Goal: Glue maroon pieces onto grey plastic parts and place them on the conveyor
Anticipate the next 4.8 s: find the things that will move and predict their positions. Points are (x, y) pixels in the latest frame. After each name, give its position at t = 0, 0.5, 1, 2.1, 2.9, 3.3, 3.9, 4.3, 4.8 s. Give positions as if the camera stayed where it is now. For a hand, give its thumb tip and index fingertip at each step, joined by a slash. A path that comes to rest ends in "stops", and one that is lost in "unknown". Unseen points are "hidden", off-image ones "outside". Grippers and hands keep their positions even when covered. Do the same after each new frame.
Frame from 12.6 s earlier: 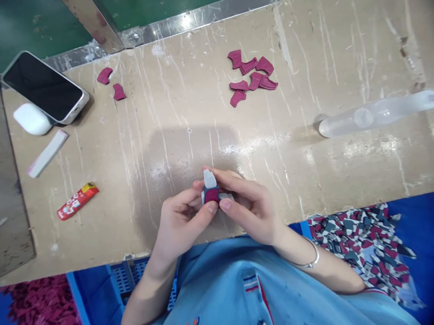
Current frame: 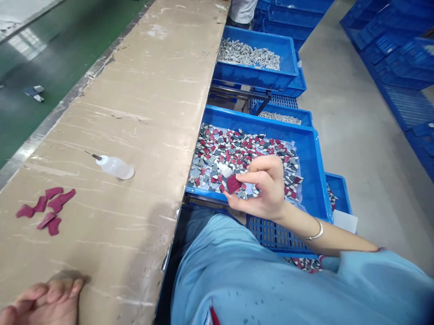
grey plastic part with maroon cover: (231, 181) (109, 278) (87, 287) (77, 285) (58, 310) (53, 307) outside stops
grey and white plastic part: (34, 93) (34, 93) (34, 93) (34, 93) (34, 93) (34, 93) (34, 93) outside (156, 268)
translucent glue bottle with needle tip: (116, 167) (116, 167) (116, 167) (116, 167) (116, 167) (116, 167) (116, 167) (119, 173) (89, 223)
right hand: (225, 186)/(233, 183) (123, 275)/(110, 290) (111, 278)/(88, 300) (103, 277)/(75, 298) (85, 302)/(68, 309) (88, 293)/(73, 277) (104, 169)/(103, 196) (114, 170)/(114, 181) (63, 221)/(102, 221)

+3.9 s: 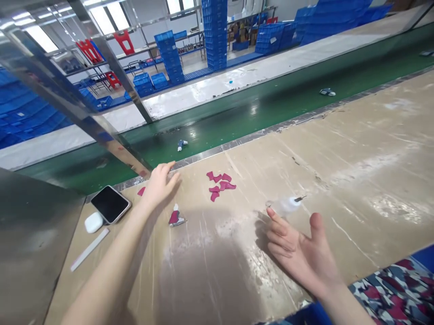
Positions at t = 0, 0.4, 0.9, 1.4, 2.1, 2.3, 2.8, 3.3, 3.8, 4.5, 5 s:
grey and white plastic part: (181, 144) (175, 144) (196, 266) (198, 269) (201, 271) (201, 271) (201, 271) (201, 271) (201, 272) (201, 273) (201, 278)
translucent glue bottle with needle tip: (285, 206) (286, 204) (258, 226) (236, 252) (236, 263) (233, 271) (240, 279) (242, 271) (233, 263) (258, 228) (270, 206)
left hand: (178, 172)/(174, 163) (183, 140)/(178, 139) (204, 276)/(189, 275) (208, 275)/(202, 255) (212, 276)/(204, 246) (210, 276)/(204, 246) (207, 277)/(205, 246) (211, 278)/(204, 247) (209, 278)/(203, 247) (206, 276)/(203, 249) (204, 279)/(203, 250)
right hand: (313, 210)/(271, 213) (289, 202)/(273, 203) (263, 217)/(261, 231) (231, 255)/(234, 248) (225, 275)/(233, 250) (225, 284)/(229, 255) (233, 293)/(234, 264) (236, 280)/(235, 257) (230, 272)/(228, 251) (254, 218)/(250, 233) (220, 213)/(214, 211)

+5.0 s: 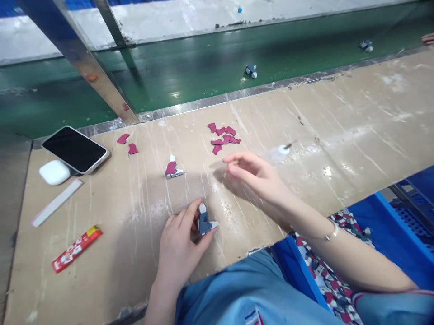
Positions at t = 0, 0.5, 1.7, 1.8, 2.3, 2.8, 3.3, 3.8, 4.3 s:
grey and white plastic part: (205, 223) (199, 218) (203, 220) (202, 221) (203, 220) (204, 220) (201, 221) (200, 220) (198, 215)
maroon plastic piece: (216, 142) hidden (234, 187) (235, 187) (214, 219) (207, 225) (200, 224) (200, 223) (200, 217)
left hand: (202, 225)/(202, 201) (201, 223)/(192, 199) (205, 224)/(198, 200) (205, 224)/(198, 200) (207, 225)/(200, 200) (210, 225)/(203, 199) (208, 227)/(201, 199) (208, 232)/(187, 198) (198, 212)/(196, 197)
right hand: (229, 162)/(218, 162) (212, 162)/(209, 169) (242, 195)/(225, 181) (241, 191)/(224, 179) (219, 208)/(217, 215) (210, 214)/(206, 222) (207, 220)/(196, 207) (199, 232)/(189, 212) (200, 228)/(189, 209)

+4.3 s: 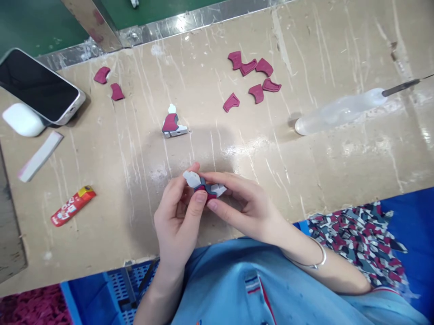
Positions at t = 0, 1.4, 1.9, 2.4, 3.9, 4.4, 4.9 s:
grey and white plastic part: (203, 187) (200, 186) (203, 187) (200, 189) (207, 188) (208, 190) (216, 199)
maroon plastic piece: (205, 192) (202, 193) (207, 195) (206, 197) (207, 198) (211, 198) (215, 204)
left hand: (203, 185)/(200, 165) (203, 183)/(194, 168) (210, 188)/(197, 179) (206, 189)/(194, 182) (211, 191)/(202, 166) (212, 194)/(207, 187) (206, 202)/(213, 191)
right hand: (204, 203)/(191, 179) (211, 211)/(193, 171) (215, 192)/(188, 180) (208, 204)/(189, 183) (211, 191)/(207, 181) (209, 197)/(210, 184) (206, 194)/(206, 187)

